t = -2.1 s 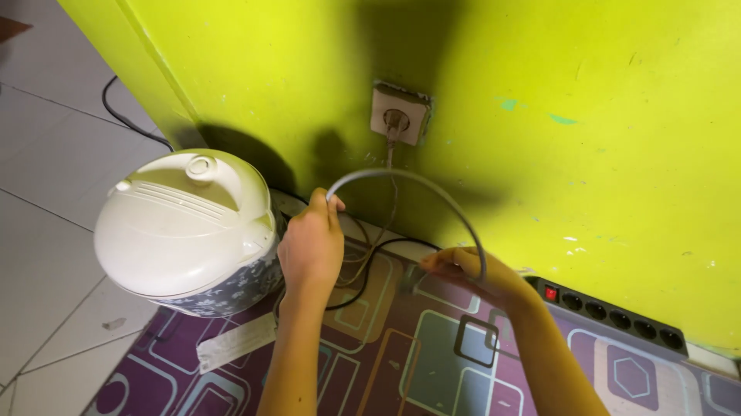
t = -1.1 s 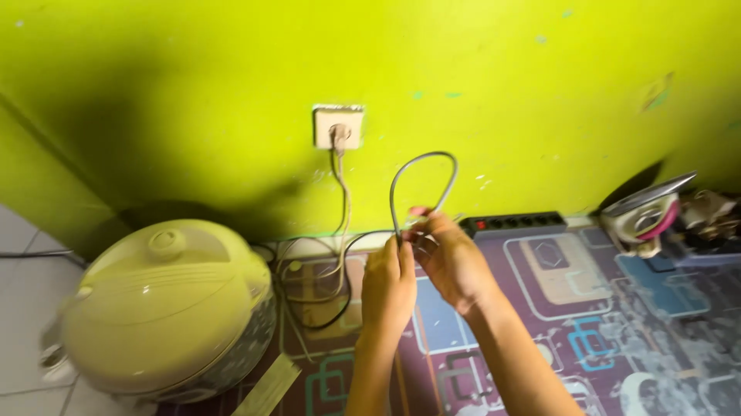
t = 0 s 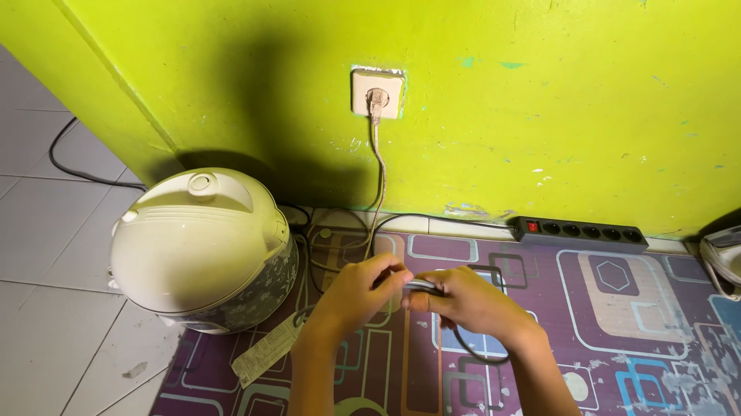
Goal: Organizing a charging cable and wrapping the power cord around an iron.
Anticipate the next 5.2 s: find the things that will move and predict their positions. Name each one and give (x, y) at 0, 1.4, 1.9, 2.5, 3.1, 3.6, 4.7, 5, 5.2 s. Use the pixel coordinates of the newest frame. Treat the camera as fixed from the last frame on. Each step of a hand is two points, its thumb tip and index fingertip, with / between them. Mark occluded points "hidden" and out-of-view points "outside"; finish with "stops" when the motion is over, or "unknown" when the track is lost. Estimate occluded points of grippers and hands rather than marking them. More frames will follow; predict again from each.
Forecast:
grey rice cooker power cord: (421, 287) (344, 247) (363, 280) (362, 275) (386, 239) (364, 263) (367, 246) (358, 234) (344, 232)
left hand: (407, 276)/(399, 274) (368, 252)/(367, 247) (377, 293)/(348, 241) (355, 290)/(346, 237) (340, 270)/(338, 281) (378, 257)/(387, 279) (333, 246)/(301, 213) (322, 223)/(327, 220) (348, 221)/(333, 205)
right hand: (408, 303)/(406, 286) (377, 305)/(369, 260) (368, 287)/(351, 237) (362, 280)/(353, 246) (403, 256)/(393, 265) (383, 313)/(374, 300) (372, 270)/(363, 269) (370, 260)/(360, 258) (350, 262)/(337, 257)

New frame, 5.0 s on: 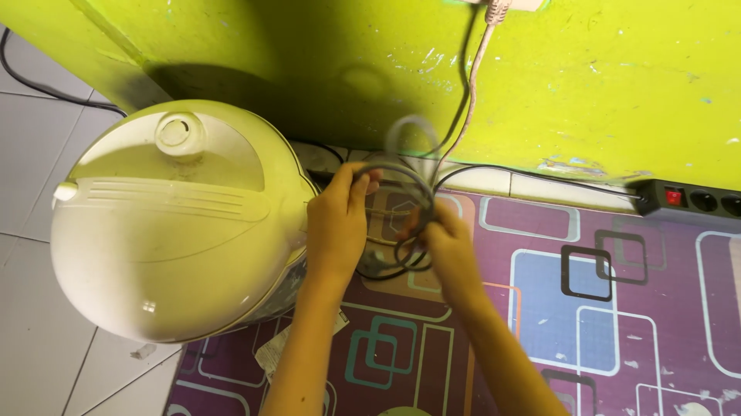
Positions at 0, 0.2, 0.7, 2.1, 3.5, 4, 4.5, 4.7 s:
grey rice cooker power cord: (417, 191) (393, 179) (329, 131) (382, 152) (357, 170) (374, 182) stops
left hand: (367, 175)/(373, 170) (404, 171)/(380, 145) (345, 144)/(322, 132) (387, 170)/(367, 146) (356, 221)/(370, 219) (379, 221)/(373, 222) (403, 253)/(373, 237) (416, 239)/(384, 225)
right hand: (428, 224)/(416, 222) (399, 221)/(381, 214) (370, 251)/(371, 238) (383, 204)/(381, 189) (356, 186)/(364, 197) (388, 195)/(401, 167) (399, 186)/(402, 156) (394, 188)/(397, 165)

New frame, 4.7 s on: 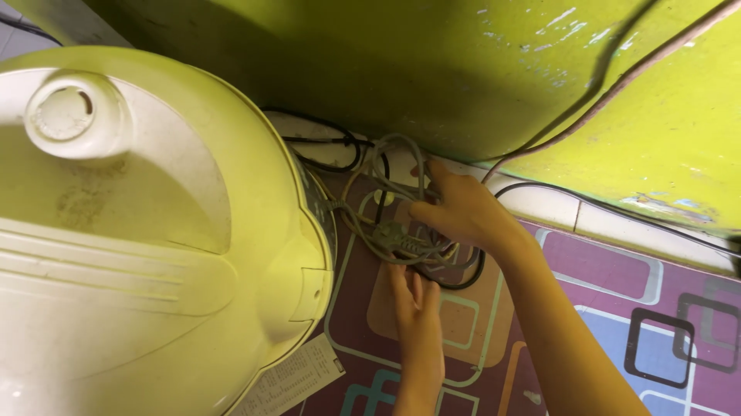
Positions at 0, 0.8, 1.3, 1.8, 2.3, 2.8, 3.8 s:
grey rice cooker power cord: (399, 208) (422, 225) (394, 218) (409, 222) (429, 226) (429, 226) hidden
left hand: (434, 278)/(392, 245) (422, 262)/(384, 256) (416, 272)/(397, 290) (438, 288)/(422, 274) (443, 317)/(424, 287) outside/(594, 388) outside
right hand: (417, 206)/(424, 170) (441, 244)/(445, 229) (405, 211)/(418, 172) (431, 209)/(442, 179) (505, 264)/(511, 240) outside/(660, 395) unknown

